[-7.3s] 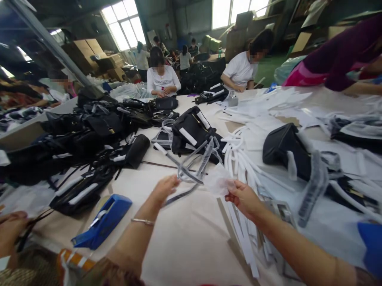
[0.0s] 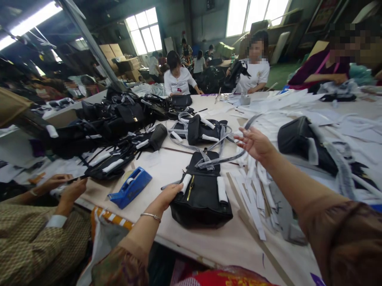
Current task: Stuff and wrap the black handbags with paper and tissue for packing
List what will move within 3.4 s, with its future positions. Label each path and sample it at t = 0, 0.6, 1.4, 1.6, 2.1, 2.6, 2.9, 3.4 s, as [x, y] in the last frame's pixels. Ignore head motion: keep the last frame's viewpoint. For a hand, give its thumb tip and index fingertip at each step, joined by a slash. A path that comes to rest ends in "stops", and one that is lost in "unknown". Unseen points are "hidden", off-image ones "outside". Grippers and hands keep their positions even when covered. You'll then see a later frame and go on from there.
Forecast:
black handbag with wrapped straps: [201, 195] [206, 202] [226, 268] [222, 256] [218, 251] [219, 267] [219, 258] [221, 264]
left hand: [184, 184]/[186, 191] [186, 191]/[190, 193] outside/[214, 267] [211, 281]/[205, 260] [210, 275]/[206, 260] [191, 271]/[199, 251] [199, 260]/[206, 253] outside/[208, 272]
right hand: [243, 133]/[246, 127] [226, 199]/[224, 199] outside/[243, 279] outside/[241, 279] [234, 284]/[237, 273] [253, 273]/[243, 251] [247, 279]/[238, 253] [212, 243]/[200, 239]

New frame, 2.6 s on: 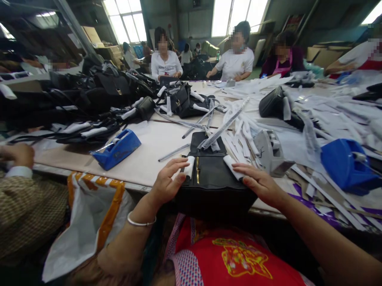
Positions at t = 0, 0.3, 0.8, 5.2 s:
black handbag with wrapped straps: [213, 179] [212, 180] [217, 182] [199, 166]
left hand: [187, 176]/[193, 168] [194, 180]/[200, 177] [206, 204]/[202, 188] unknown
right hand: [242, 179]/[233, 172] [237, 188]/[229, 177] [204, 174]/[193, 174] [257, 113]/[259, 111]

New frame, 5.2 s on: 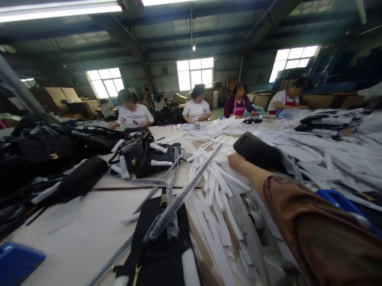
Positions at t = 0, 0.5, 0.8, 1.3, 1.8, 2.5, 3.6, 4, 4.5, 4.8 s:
black handbag with wrapped straps: [160, 254] [160, 254] [160, 254] [160, 254] outside outside outside outside outside outside
white foam wrapping sheet: [234, 151] [249, 136] [236, 155] [194, 216] outside outside [157, 276] [162, 284] [163, 277] outside
right hand: [227, 163]/[228, 159] [270, 122]/[271, 122] unknown

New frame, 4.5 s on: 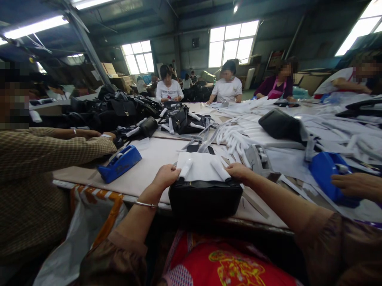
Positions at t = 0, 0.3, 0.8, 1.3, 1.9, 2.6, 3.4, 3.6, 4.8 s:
black handbag with wrapped straps: [205, 191] [205, 192] [210, 211] [209, 218] [210, 214] [206, 211] [205, 213] [204, 207] [205, 217]
white foam wrapping sheet: [202, 167] [202, 168] [204, 185] [205, 193] [206, 193] [205, 197] stops
left hand: [180, 171]/[178, 174] [180, 173]/[179, 178] [181, 190]/[174, 199] [177, 203]/[174, 215] [178, 203]/[168, 216] [197, 162]/[196, 164] [200, 165]/[202, 162] [199, 167]/[200, 166] [205, 133]/[212, 141]
right hand: [220, 174]/[225, 174] [224, 174]/[227, 175] [231, 192]/[241, 198] [236, 210]/[244, 218] [236, 205]/[244, 215] [229, 188]/[230, 193] [205, 145]/[204, 147] [214, 122]/[214, 121] [216, 147]/[212, 154]

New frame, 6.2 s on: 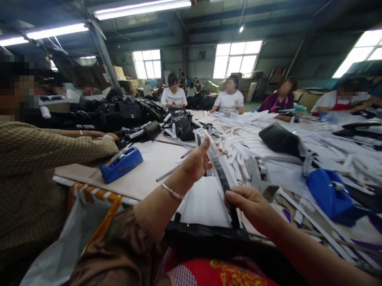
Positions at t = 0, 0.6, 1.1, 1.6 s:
left hand: [210, 137]/[218, 149] [207, 179]/[210, 183] [210, 184]/[203, 184] [205, 184]/[207, 184]
right hand: [225, 194]/[229, 211] [212, 176]/[211, 188] [210, 188]/[209, 192] [209, 182]/[209, 188]

